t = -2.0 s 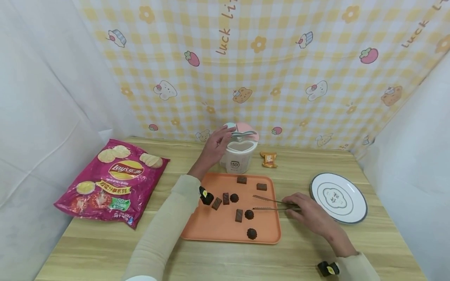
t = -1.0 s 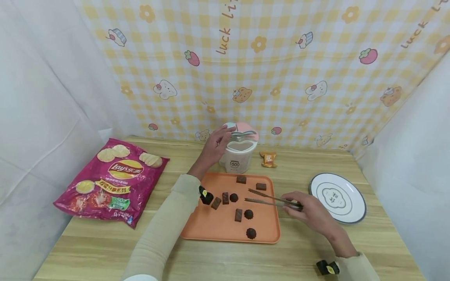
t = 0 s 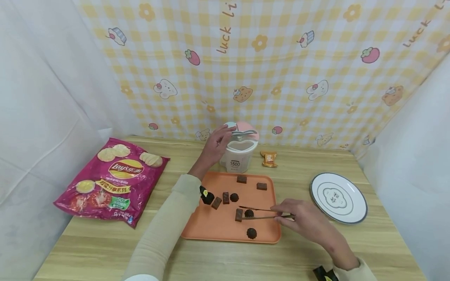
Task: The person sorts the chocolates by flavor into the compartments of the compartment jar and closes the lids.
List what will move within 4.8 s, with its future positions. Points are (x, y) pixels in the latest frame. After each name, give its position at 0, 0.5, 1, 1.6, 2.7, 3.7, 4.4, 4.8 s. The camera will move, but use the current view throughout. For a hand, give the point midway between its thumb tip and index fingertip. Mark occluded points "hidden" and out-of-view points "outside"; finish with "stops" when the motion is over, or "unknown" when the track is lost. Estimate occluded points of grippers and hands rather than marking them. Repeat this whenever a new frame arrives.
metal tongs: (266, 214) (265, 215) (265, 215) (268, 201) (265, 159) (264, 160) (257, 188) (251, 198)
rectangular chocolate: (239, 215) (239, 215) (239, 215) (239, 197) (246, 144) hidden hidden hidden
right hand: (271, 216) (270, 218) (270, 218) (273, 206) (271, 165) (268, 167) (262, 192) (255, 203)

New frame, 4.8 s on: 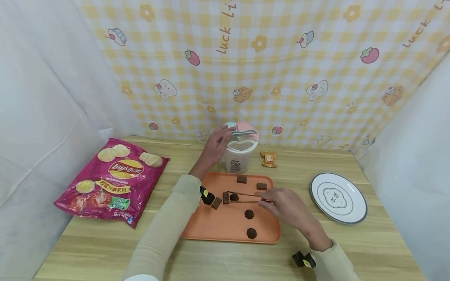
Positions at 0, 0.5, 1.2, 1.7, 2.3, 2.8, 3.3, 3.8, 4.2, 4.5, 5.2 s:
metal tongs: (251, 198) (250, 197) (250, 195) (251, 195) (252, 193) (256, 187) (266, 161) (265, 159) (265, 159) (266, 160) (268, 164)
rectangular chocolate: (226, 197) (225, 197) (225, 194) (226, 195) (227, 192) (230, 182) (241, 151) (244, 146) (243, 146) hidden hidden
right hand: (255, 203) (252, 199) (251, 197) (251, 197) (253, 196) (262, 191) (275, 169) (274, 164) (273, 165) stops

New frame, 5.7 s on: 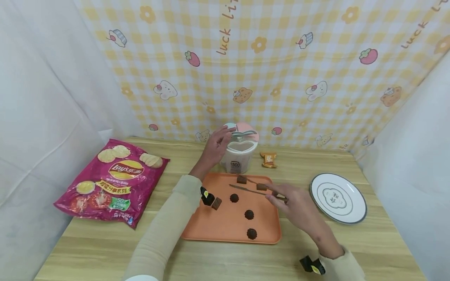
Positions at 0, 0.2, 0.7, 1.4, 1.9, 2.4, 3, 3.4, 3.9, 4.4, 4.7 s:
metal tongs: (259, 190) (254, 198) (241, 207) (240, 208) (241, 206) (256, 187) (268, 163) (266, 162) (268, 162) (269, 163) (276, 176)
rectangular chocolate: (217, 204) (217, 204) (217, 204) (216, 203) (217, 201) (230, 174) (246, 147) (245, 144) hidden hidden hidden
right hand: (263, 193) (257, 201) (247, 211) (245, 212) (246, 210) (263, 193) (278, 172) (274, 169) (273, 169) (276, 172) (283, 184)

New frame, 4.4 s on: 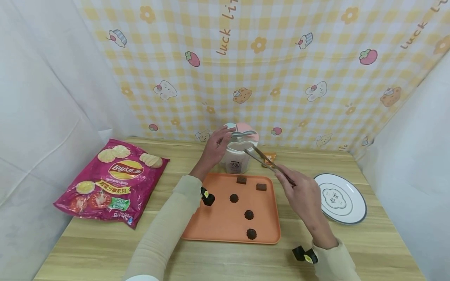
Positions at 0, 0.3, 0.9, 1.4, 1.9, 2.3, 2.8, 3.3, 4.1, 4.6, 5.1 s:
metal tongs: (269, 163) (276, 177) (282, 194) (281, 197) (280, 196) (279, 181) (270, 165) (267, 163) (268, 164) (269, 168) (265, 184)
rectangular chocolate: (262, 187) (262, 187) (262, 187) (260, 187) (256, 183) (252, 164) (246, 148) (243, 147) hidden hidden hidden
right hand: (276, 172) (283, 184) (288, 200) (287, 204) (288, 203) (291, 190) (280, 172) (275, 170) (275, 170) (276, 175) (270, 188)

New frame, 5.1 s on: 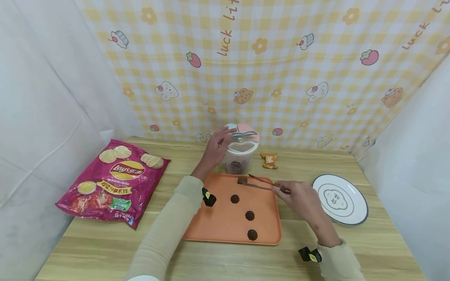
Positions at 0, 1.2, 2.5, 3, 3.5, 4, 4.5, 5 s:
metal tongs: (266, 184) (264, 187) (272, 162) (271, 163) (273, 163) (276, 182) (275, 192) (274, 194)
rectangular chocolate: (243, 180) (241, 181) (246, 146) hidden hidden hidden hidden hidden
right hand: (271, 189) (270, 191) (282, 169) (279, 169) (282, 170) (284, 186) (281, 195) (281, 200)

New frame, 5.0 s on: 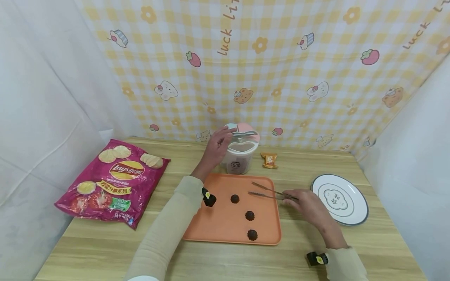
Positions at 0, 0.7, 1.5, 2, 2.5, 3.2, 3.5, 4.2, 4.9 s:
left hand: (231, 132) (231, 132) (231, 132) (231, 132) (235, 140) (236, 142) (236, 141) (227, 133) (235, 138)
right hand: (281, 200) (281, 201) (256, 129) (247, 129) (245, 137) (244, 138) (247, 130) stops

